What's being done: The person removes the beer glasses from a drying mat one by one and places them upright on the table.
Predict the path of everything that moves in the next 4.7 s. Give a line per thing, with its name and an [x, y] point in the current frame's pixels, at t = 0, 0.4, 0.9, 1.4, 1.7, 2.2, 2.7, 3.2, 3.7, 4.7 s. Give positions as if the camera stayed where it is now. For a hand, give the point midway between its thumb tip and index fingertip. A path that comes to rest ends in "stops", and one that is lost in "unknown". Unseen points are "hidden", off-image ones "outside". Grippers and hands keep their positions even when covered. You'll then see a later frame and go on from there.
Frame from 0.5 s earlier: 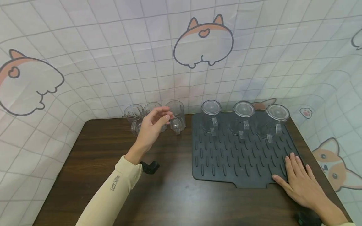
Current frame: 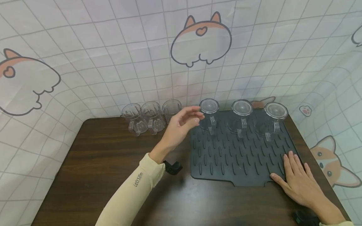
clear beer mug with handle: [269, 121] [269, 121] [269, 121] [269, 121] [269, 121] [269, 121] [269, 121] [270, 124] [285, 132] [282, 146]
left hand: [198, 115] [225, 122] [250, 134] [262, 142] [263, 139] [268, 136] [274, 136] [271, 138] [275, 145] [264, 156]

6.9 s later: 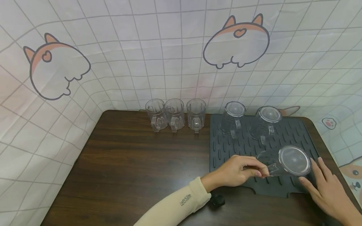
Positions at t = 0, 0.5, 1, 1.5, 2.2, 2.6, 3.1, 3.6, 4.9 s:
clear beer mug with handle: [284, 161] [274, 158] [271, 157] [265, 157] [255, 155] [249, 152] [246, 152] [245, 151] [243, 156]
left hand: [261, 172] [252, 171] [252, 171] [248, 171] [238, 170] [239, 170] [241, 170] [243, 171] [242, 173]
right hand: [301, 164] [298, 154] [295, 150] [297, 149] [281, 149] [273, 151] [271, 150] [262, 154] [257, 156]

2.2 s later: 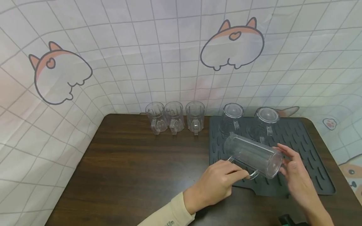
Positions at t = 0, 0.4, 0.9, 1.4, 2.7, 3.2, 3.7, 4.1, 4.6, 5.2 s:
clear beer mug with handle: [253, 155] [246, 153] [244, 153] [243, 152] [242, 156] [246, 153] [245, 148] [243, 146] [238, 146] [234, 147]
left hand: [236, 170] [237, 170] [239, 170] [242, 171] [240, 174] [227, 161] [217, 152] stops
right hand: [278, 149] [270, 152] [269, 150] [261, 155] [256, 156] [261, 154] [262, 149] [259, 147] [253, 148] [250, 149]

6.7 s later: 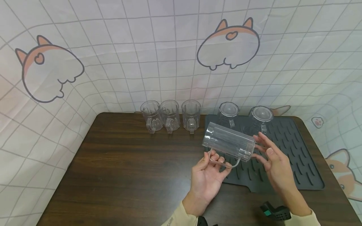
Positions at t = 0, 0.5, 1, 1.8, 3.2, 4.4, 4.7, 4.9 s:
clear beer mug with handle: [228, 142] [224, 137] [212, 135] [190, 140] [153, 141] [146, 137] stops
left hand: [207, 151] [202, 149] [194, 147] [179, 151] [150, 151] [145, 147] stops
right hand: [257, 138] [271, 136] [283, 143] [287, 151] [287, 168] stops

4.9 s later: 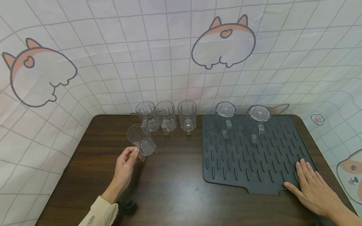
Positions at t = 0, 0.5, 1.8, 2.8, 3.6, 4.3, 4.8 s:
left hand: [140, 150] [140, 149] [139, 136] [178, 135] [198, 134] [217, 134] [232, 136]

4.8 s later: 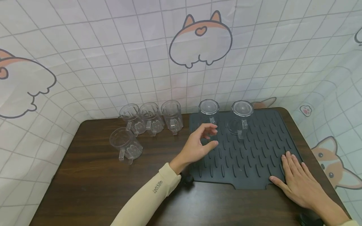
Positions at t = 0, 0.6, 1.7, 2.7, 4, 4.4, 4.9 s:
clear beer mug with handle: [239, 118] [239, 118] [239, 118] [242, 120] [245, 133] [247, 139] [244, 142]
left hand: [215, 134] [225, 136] [238, 131] [243, 135] [239, 149] [237, 156] [235, 159]
right hand: [273, 164] [273, 165] [272, 165] [272, 165] [273, 164] [277, 157] [276, 146]

